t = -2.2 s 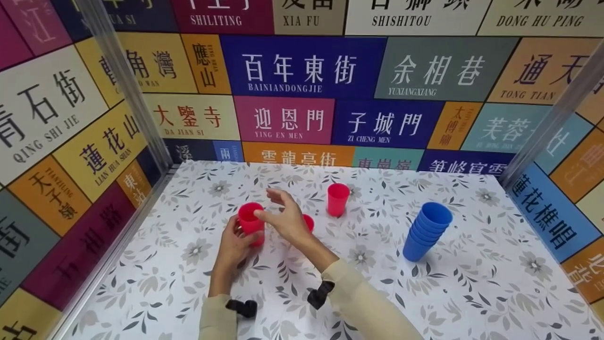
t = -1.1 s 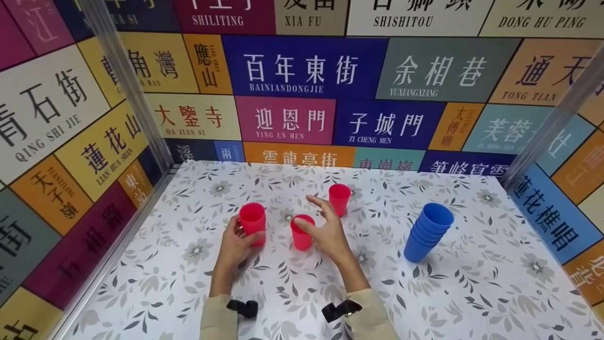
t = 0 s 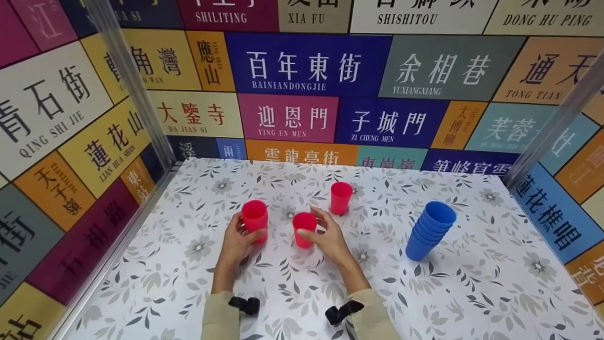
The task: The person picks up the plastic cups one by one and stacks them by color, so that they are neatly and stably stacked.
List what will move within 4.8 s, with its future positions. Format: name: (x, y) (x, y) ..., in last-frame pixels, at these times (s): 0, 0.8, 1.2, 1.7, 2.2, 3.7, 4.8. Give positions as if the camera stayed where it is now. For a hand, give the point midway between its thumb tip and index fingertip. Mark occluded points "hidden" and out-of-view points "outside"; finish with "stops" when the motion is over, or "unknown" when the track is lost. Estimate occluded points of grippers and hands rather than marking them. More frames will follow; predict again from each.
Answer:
red plastic cup: (304, 230) (304, 229) (305, 229) (304, 225) (302, 221) (280, 200) (252, 199)
right hand: (313, 215) (311, 217) (312, 218) (309, 213) (308, 209) (286, 191) (259, 186)

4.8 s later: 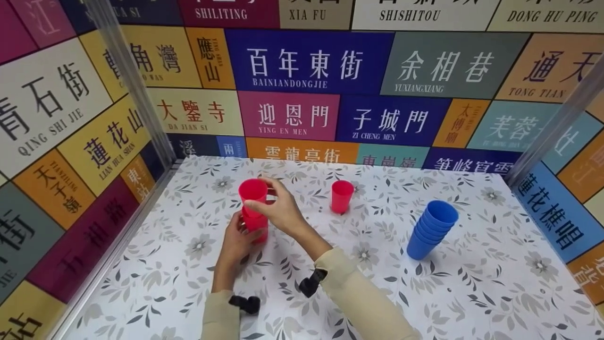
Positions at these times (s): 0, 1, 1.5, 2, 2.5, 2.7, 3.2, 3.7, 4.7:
red plastic cup: (253, 197) (255, 211) stops
red plastic cup: (342, 196) (342, 196) (342, 196) (342, 196) (342, 196) (342, 196) (341, 197) (339, 196) (301, 178)
right hand: (260, 184) (260, 199) (270, 187) (308, 176) (335, 172) (342, 174) (348, 182) (345, 183) (305, 167)

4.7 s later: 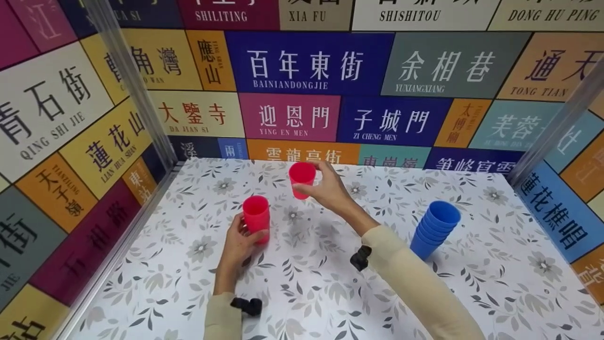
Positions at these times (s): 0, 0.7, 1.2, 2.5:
red plastic cup: (302, 179) (271, 181) (255, 184) (255, 206)
right hand: (306, 169) (273, 170) (258, 170) (260, 193)

